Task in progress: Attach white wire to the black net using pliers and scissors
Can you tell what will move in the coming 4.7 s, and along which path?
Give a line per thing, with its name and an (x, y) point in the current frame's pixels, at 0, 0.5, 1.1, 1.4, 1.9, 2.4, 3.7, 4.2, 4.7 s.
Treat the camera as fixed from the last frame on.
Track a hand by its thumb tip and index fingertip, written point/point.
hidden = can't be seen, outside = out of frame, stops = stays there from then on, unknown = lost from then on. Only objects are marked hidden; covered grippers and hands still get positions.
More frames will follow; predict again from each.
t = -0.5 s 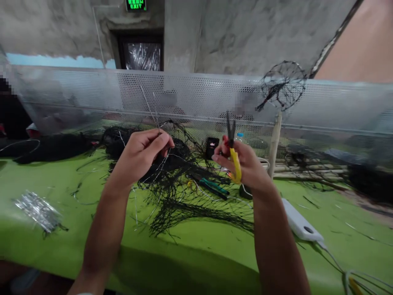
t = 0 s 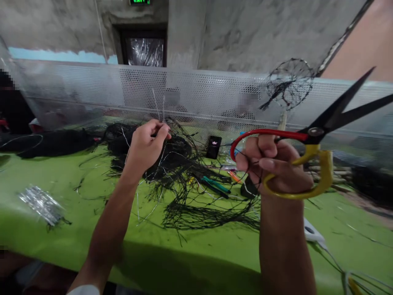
red and yellow handled scissors: (313, 139) (305, 130) (309, 129) (239, 164) (221, 147) (210, 155) hidden (220, 186) (232, 190)
black net piece with white wire: (196, 190) (201, 194) (206, 193) (198, 206) (190, 208) (187, 208) (189, 204) (184, 206) (186, 210)
left hand: (169, 126)/(168, 132) (180, 136)/(185, 127) (189, 145)/(185, 127) (187, 155)/(187, 151) (188, 157)/(187, 157) (190, 153)/(190, 157) (186, 149)/(187, 155) (183, 153)/(183, 160) (185, 153)/(185, 159)
right hand: (259, 159)/(271, 159) (256, 141)/(271, 144) (259, 142)/(271, 143) (234, 174)/(233, 176) (202, 158)/(210, 155) (188, 164)/(200, 159) unknown

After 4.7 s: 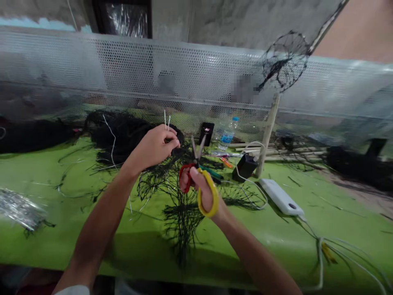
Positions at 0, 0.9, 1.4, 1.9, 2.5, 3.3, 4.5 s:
red and yellow handled scissors: (230, 180) (256, 187) (200, 184) (205, 186) (204, 187) (203, 186) (222, 168)
black net piece with white wire: (181, 201) (186, 197) (187, 201) (189, 201) (188, 202) (187, 203) (190, 207)
left hand: (178, 142)/(178, 148) (183, 142)/(182, 152) (188, 147)/(182, 160) (196, 162)/(191, 171) (196, 163)/(192, 172) (193, 164)/(189, 174) (195, 158)/(190, 168)

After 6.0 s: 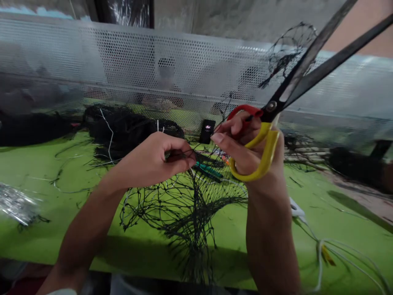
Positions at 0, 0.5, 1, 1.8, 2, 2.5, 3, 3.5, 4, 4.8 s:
red and yellow handled scissors: (270, 111) (265, 112) (205, 183) (203, 178) (202, 177) (202, 177) (222, 165) (211, 149) (199, 153) (225, 158)
black net piece with white wire: (189, 209) (191, 208) (180, 207) (185, 211) (186, 213) (186, 215) (188, 214) (182, 218) (172, 220) (183, 216)
left hand: (193, 163)/(189, 168) (194, 145)/(191, 149) (185, 135)/(185, 143) (188, 150)/(185, 160) (188, 154)/(185, 163) (188, 153)/(184, 161) (190, 148)/(189, 153) (173, 154)/(182, 163) (165, 156)/(174, 164) (192, 185)/(180, 160)
right hand: (211, 134)/(234, 135) (217, 130)/(234, 137) (194, 188)/(205, 198) (192, 178)/(202, 194) (189, 177)/(203, 192) (181, 180)/(207, 194) (206, 166)/(204, 178) (190, 168)/(200, 162) (183, 173)/(191, 164) (189, 173)/(206, 164)

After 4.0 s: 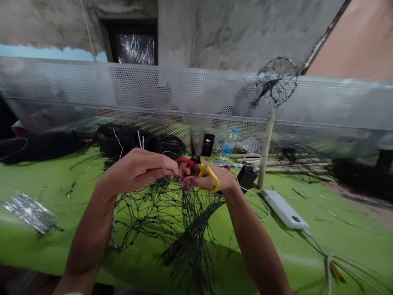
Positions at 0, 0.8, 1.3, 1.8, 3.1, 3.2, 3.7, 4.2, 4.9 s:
red and yellow handled scissors: (196, 166) (217, 169) (214, 164) (217, 155) (230, 152) (239, 151) (261, 145) (314, 136) (367, 150)
black net piece with white wire: (175, 221) (185, 219) (185, 220) (182, 215) (182, 207) (182, 203) (201, 201) (204, 208) (202, 223)
left hand: (169, 168)/(176, 175) (192, 192)/(181, 172) (174, 196)/(179, 185) (166, 183)/(169, 190) (166, 154)/(179, 158) (167, 155)/(177, 157) (202, 214)/(205, 190) (163, 182)/(183, 178) (169, 175)/(162, 164)
right hand: (184, 182)/(191, 175) (188, 182)/(202, 174) (188, 179)/(201, 172) (190, 167)/(199, 161) (199, 155)/(206, 145) (209, 150)/(218, 144) (219, 147)/(240, 148) (249, 148)/(273, 145) (289, 161)/(295, 154)

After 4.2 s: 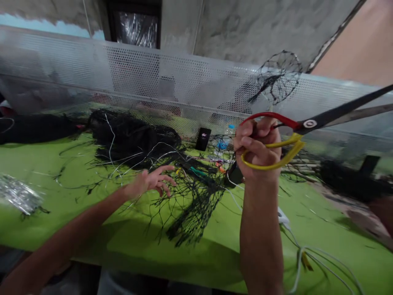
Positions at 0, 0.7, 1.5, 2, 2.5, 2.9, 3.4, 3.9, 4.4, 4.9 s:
red and yellow handled scissors: (304, 129) (352, 145) (209, 172) (191, 178) (207, 174) (207, 183) (197, 182) (201, 162) (192, 160) (233, 128)
black net piece with white wire: (189, 197) (186, 211) (167, 210) (170, 212) (173, 211) (167, 209) (161, 207) (159, 200) (157, 191) (156, 179)
left hand: (152, 171)/(174, 169) (160, 165)/(153, 154) (126, 184)/(134, 170) unknown
right hand: (238, 140)/(264, 138) (274, 153)/(284, 148) (198, 176)/(202, 171) (195, 183)/(195, 178) (200, 177)/(204, 175) (194, 181)/(196, 178) (200, 176)/(197, 176) (190, 162)/(188, 155) (176, 166)/(180, 157) (210, 131)/(222, 132)

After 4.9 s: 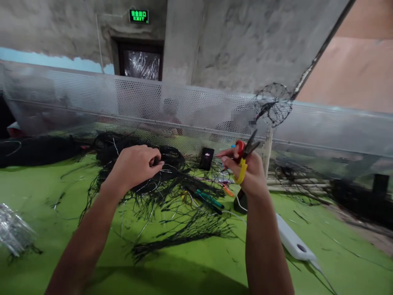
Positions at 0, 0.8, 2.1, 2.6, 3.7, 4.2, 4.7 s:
red and yellow handled scissors: (243, 157) (272, 163) (272, 161) (263, 159) (181, 188) (177, 189) (181, 190)
black net piece with white wire: (166, 211) (167, 214) (175, 209) (173, 209) (147, 209) (146, 209) (149, 212)
left hand: (160, 162)/(157, 162) (157, 167)/(158, 158) (170, 167)/(164, 156) (167, 161)/(169, 163) (157, 152)/(159, 156) (161, 159)/(162, 162) (166, 167)/(169, 167)
right hand: (220, 159)/(232, 160) (232, 162)/(251, 162) (234, 160)/(254, 160) (230, 160)/(246, 162) (175, 185)/(171, 211) (169, 183)/(166, 210) (165, 186)/(171, 213)

